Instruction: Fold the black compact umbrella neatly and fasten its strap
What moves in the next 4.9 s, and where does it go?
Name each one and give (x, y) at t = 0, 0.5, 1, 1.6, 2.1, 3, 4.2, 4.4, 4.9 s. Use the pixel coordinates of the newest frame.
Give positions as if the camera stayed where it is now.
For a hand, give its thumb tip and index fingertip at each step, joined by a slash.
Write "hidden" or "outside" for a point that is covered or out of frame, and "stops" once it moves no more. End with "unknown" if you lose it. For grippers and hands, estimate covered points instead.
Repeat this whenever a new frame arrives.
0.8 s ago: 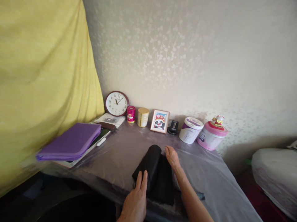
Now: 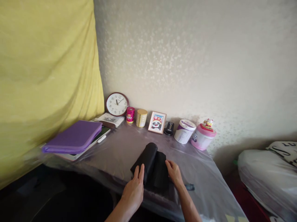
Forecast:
black compact umbrella: (150, 165) (149, 165) (148, 167) (147, 164) (146, 163) (147, 165) (145, 164) stops
right hand: (167, 161)/(165, 162) (158, 153)/(157, 154) (146, 149)/(147, 147) (144, 150)/(142, 154) (143, 156)/(139, 157) (164, 156)/(162, 160) (148, 147)/(151, 144) (154, 150)/(154, 150) (149, 158)/(150, 153)

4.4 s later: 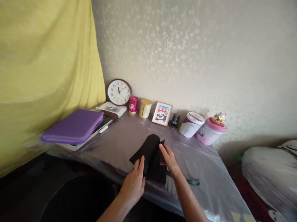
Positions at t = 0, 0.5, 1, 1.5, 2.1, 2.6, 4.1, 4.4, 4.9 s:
right hand: (160, 145)/(160, 144) (155, 154)/(156, 148) (141, 151)/(145, 143) (139, 152)/(136, 151) (148, 142)/(144, 143) (167, 141)/(164, 140) (155, 147)/(156, 141) (153, 146)/(155, 140) (147, 145)/(149, 139)

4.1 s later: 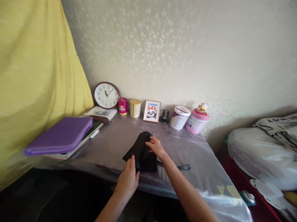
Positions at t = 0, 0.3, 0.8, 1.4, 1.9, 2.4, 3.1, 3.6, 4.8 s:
right hand: (146, 143)/(147, 137) (144, 141)/(146, 136) (140, 142)/(141, 136) (137, 146)/(133, 144) (140, 141)/(135, 140) (150, 132)/(147, 131) (154, 142)/(153, 139) (150, 144)/(147, 143) (148, 141)/(149, 137)

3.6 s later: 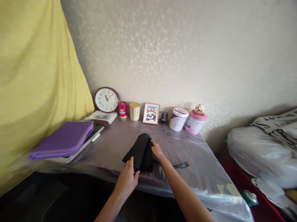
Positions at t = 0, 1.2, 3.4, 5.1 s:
black compact umbrella: (140, 153) (140, 153) (150, 159) (156, 157)
right hand: (150, 146)/(146, 144) (148, 142)/(148, 139) (152, 148)/(158, 145) (158, 146)/(159, 142)

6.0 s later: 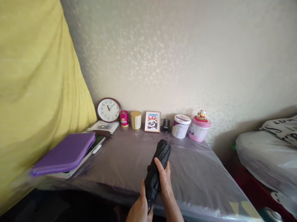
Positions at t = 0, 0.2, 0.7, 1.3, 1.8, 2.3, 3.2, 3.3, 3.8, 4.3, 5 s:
black compact umbrella: (157, 171) (156, 172) (155, 173) (153, 174) (154, 173) (153, 171) (152, 166) (152, 167) (149, 169) (149, 168) (148, 170)
left hand: (149, 207)/(142, 182) (158, 205)/(153, 185) (152, 207)/(143, 180) (158, 207)/(155, 192) (156, 209)/(152, 184) (144, 208)/(141, 180) (146, 183)/(146, 164) (145, 184)/(147, 165) (145, 184)/(147, 167) (145, 184)/(148, 170) (143, 190)/(142, 170)
right hand: (157, 159)/(159, 157) (159, 159)/(157, 157) (155, 161)/(158, 158) (153, 162)/(154, 159) (157, 161)/(156, 158) (150, 163)/(155, 159) (151, 162)/(158, 156) (151, 163)/(159, 156) (152, 167)/(148, 162) (154, 168)/(153, 168) (144, 161)/(144, 162)

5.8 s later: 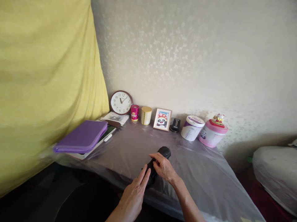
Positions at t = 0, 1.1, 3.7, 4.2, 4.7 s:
black compact umbrella: (155, 167) (153, 165) (166, 162) (161, 159) (166, 167)
left hand: (137, 195)/(150, 170) (139, 177)/(135, 162) (149, 180)/(147, 176) (150, 179)/(153, 166) (148, 184)/(149, 165)
right hand: (156, 163)/(149, 156) (190, 177)/(186, 175) unknown

